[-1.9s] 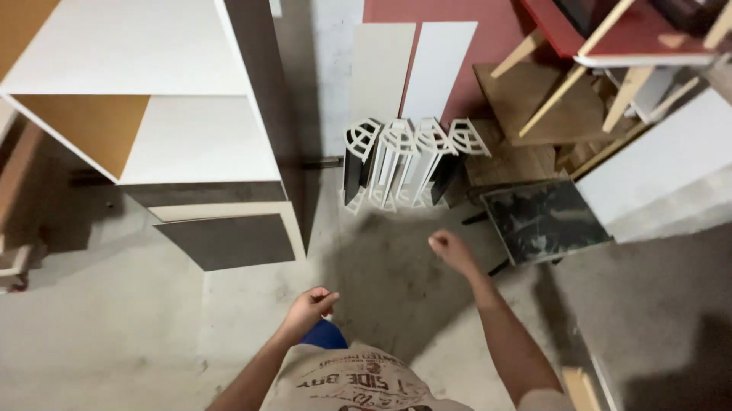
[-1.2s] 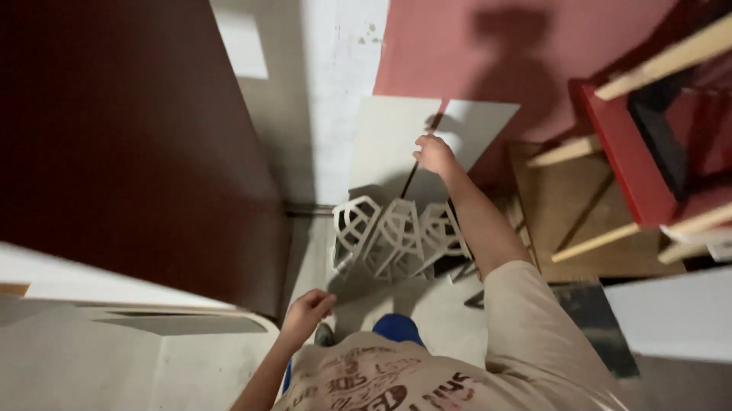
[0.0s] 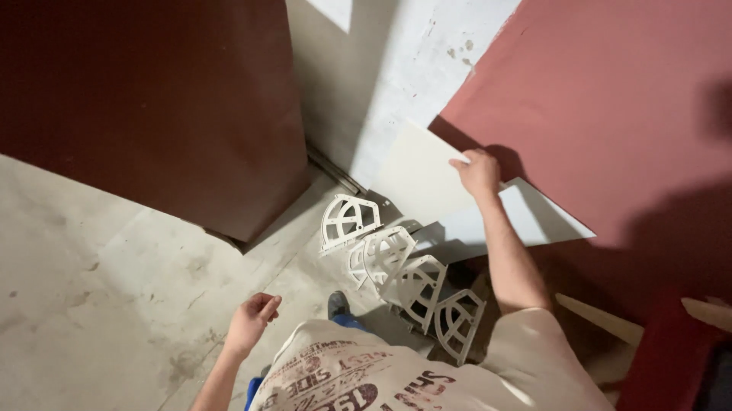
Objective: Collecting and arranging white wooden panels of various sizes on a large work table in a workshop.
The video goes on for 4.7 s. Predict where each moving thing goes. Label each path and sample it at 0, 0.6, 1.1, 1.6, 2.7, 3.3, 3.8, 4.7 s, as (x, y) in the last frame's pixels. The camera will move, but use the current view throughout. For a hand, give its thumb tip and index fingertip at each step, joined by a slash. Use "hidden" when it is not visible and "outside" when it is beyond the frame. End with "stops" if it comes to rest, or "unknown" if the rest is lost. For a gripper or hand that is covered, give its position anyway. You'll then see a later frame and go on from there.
long off-white wooden panel: (419, 177) (522, 147) (33, 343) outside outside outside hidden hidden
left hand: (279, 296)/(279, 309) (341, 138)/(298, 58) outside outside outside unknown

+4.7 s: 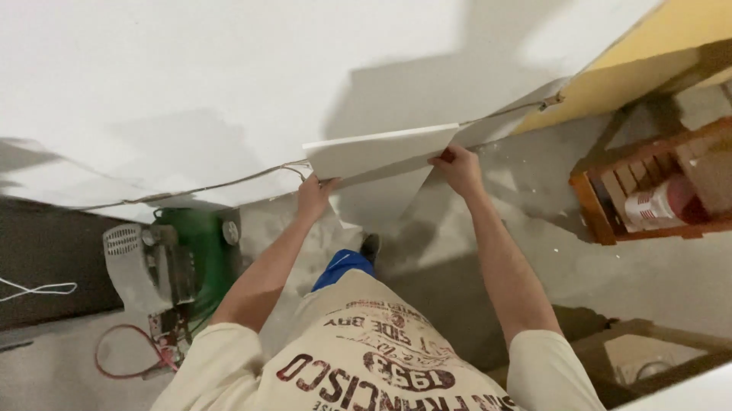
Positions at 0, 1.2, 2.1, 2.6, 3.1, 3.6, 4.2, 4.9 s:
long off-white wooden panel: (377, 177) (387, 121) (381, 115) (381, 125) (418, 114) hidden hidden hidden
left hand: (338, 176)/(329, 178) (358, 132)/(344, 131) (354, 128)/(338, 133) (358, 150)/(348, 158) (419, 213)/(400, 227) outside/(415, 394) (521, 394)/(523, 373) outside
right hand: (430, 161)/(437, 153) (420, 110)/(425, 106) (414, 99)/(422, 100) (426, 134)/(429, 138) (386, 237)/(393, 265) (480, 356)/(462, 406) (467, 399)/(464, 391) outside

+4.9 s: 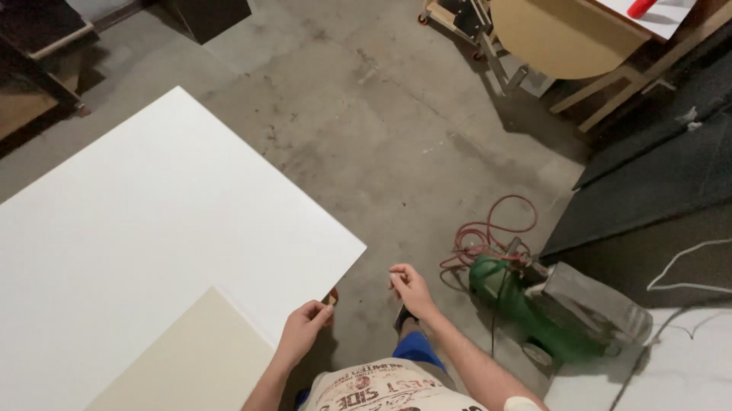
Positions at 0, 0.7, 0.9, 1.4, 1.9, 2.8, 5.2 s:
left hand: (331, 308)/(332, 319) (389, 138)/(390, 147) (376, 89)/(377, 97) outside outside outside outside
right hand: (394, 274)/(391, 275) (436, 109)/(435, 113) (428, 67)/(427, 71) outside outside outside outside

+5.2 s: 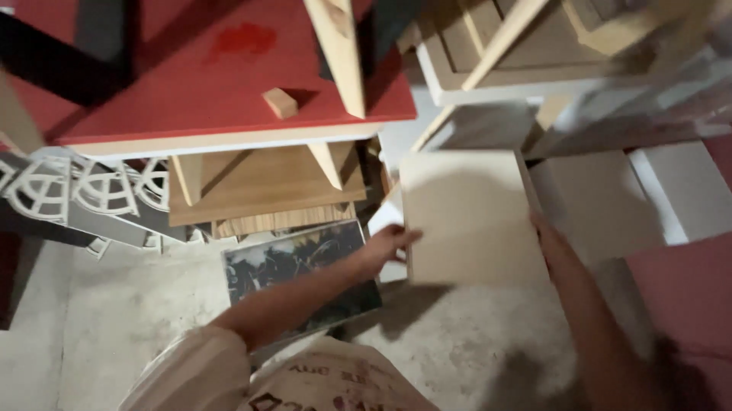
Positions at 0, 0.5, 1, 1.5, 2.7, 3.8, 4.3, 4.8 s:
stack of small cream panels: (469, 217) (241, 277) outside outside hidden hidden hidden hidden
left hand: (423, 231)/(409, 233) (187, 303)/(191, 293) outside outside unknown
right hand: (524, 204)/(522, 217) (315, 274)/(316, 278) outside outside unknown

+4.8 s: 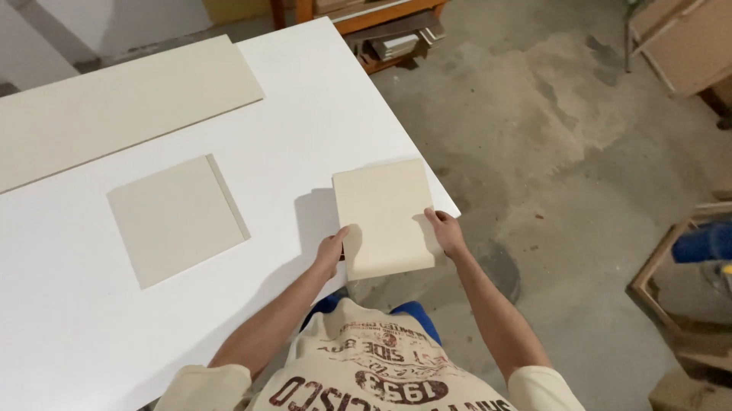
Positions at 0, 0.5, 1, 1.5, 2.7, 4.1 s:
stack of small cream panels: (385, 218) (373, 148) (371, 148) (380, 139) hidden hidden
left hand: (349, 228)/(346, 241) (350, 158)/(340, 181) (340, 170)/(334, 183) (349, 186)/(341, 192) outside outside
right hand: (420, 209)/(429, 216) (399, 134)/(404, 144) (396, 126)/(404, 140) (420, 125)/(422, 128) outside outside

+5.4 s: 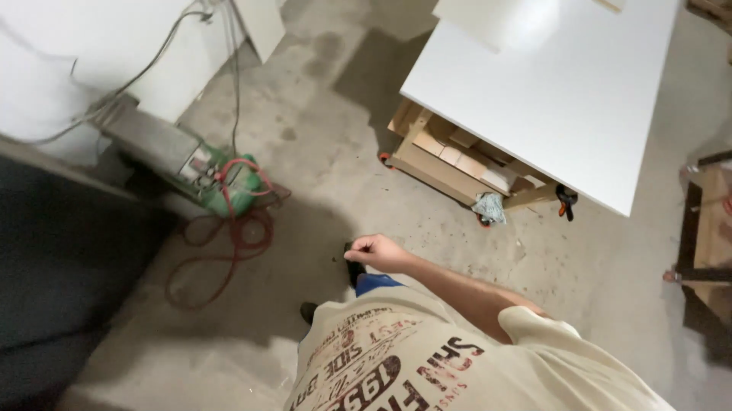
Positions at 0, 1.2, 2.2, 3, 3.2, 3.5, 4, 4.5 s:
red glue bottle: hidden (494, 96) (487, 93) (516, 95) stops
small white bottle cap: hidden (531, 98) hidden hidden (393, 30) outside outside outside
right hand: (348, 256)/(355, 260) (517, 98)/(521, 88) (467, 94)/(485, 100) (443, 96)/(447, 95) (383, 46)/(397, 37) outside outside outside

